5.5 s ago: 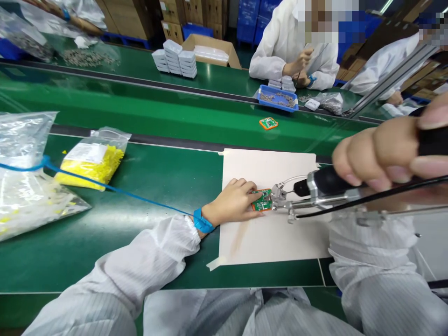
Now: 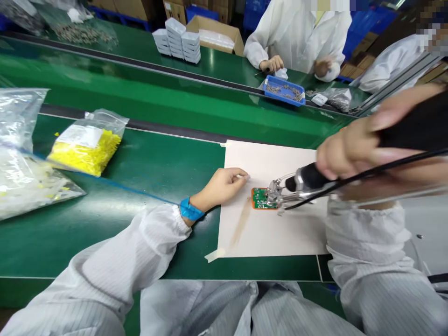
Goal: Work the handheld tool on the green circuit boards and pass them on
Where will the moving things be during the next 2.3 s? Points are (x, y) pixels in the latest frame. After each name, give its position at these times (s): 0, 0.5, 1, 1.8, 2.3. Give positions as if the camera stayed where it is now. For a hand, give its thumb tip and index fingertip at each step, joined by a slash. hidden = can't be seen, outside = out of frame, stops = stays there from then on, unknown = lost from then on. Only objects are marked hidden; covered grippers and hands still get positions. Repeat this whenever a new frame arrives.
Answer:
black handheld electric screwdriver: (318, 174) (320, 163) (307, 164) (312, 174) (317, 181)
green circuit board in orange housing: (264, 198) (267, 198) (263, 199) (264, 198) (258, 188)
right hand: (380, 160)/(377, 136) (363, 142)/(394, 109) (340, 145)/(365, 116) unknown

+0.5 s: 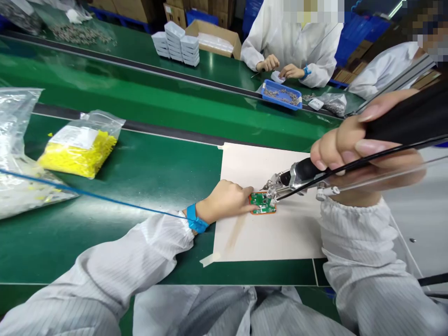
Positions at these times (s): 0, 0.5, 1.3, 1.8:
black handheld electric screwdriver: (312, 168) (300, 168) (305, 178) (309, 186)
green circuit board in orange housing: (262, 203) (258, 203) (259, 202) (253, 192)
left hand: (258, 207)/(251, 196) (259, 206)/(248, 200) (258, 203)/(246, 199) (256, 194)/(242, 189)
right hand: (353, 148)/(380, 118) (331, 150)/(354, 123) unknown

